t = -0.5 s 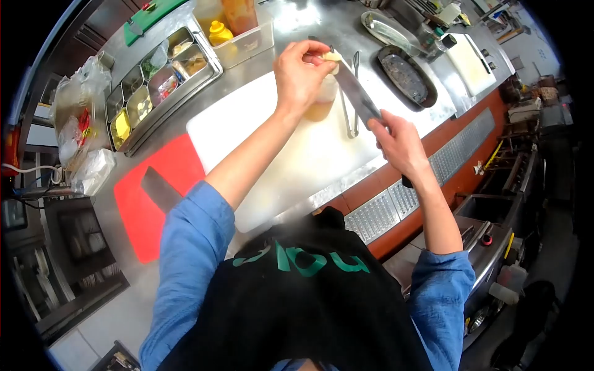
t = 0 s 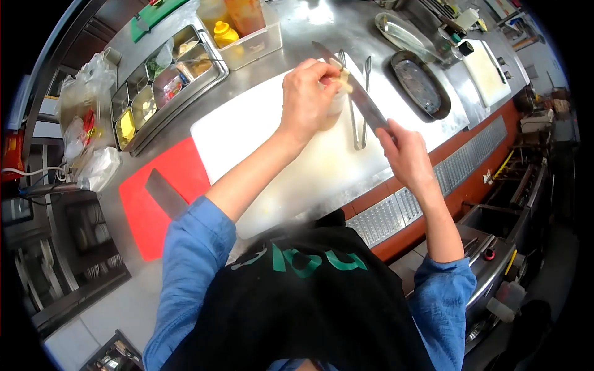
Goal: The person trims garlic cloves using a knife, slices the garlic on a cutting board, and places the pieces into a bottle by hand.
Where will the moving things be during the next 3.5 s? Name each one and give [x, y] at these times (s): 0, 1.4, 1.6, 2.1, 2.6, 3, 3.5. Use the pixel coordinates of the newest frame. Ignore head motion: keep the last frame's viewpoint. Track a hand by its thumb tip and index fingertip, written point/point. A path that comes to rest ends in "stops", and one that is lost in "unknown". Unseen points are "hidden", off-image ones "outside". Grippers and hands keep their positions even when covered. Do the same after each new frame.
black-handled chef's knife: [363, 100] [362, 101] [305, 164] [281, 167] stops
translucent plastic bottle with amber liquid: [334, 108] [334, 108] [334, 108] [334, 108] [334, 108] [322, 105] [183, 266]
left hand: [336, 82]/[337, 74] [287, 108]/[284, 101] [263, 206]/[259, 198] [266, 207]/[265, 205] [331, 89]/[338, 83] [241, 208]/[236, 196] [223, 313]/[220, 309]
right hand: [380, 134]/[387, 135] [379, 153]/[386, 153] [329, 189]/[331, 179] [303, 180]/[303, 158] [363, 159]/[375, 140] [312, 115]/[321, 83] [175, 290]/[150, 280]

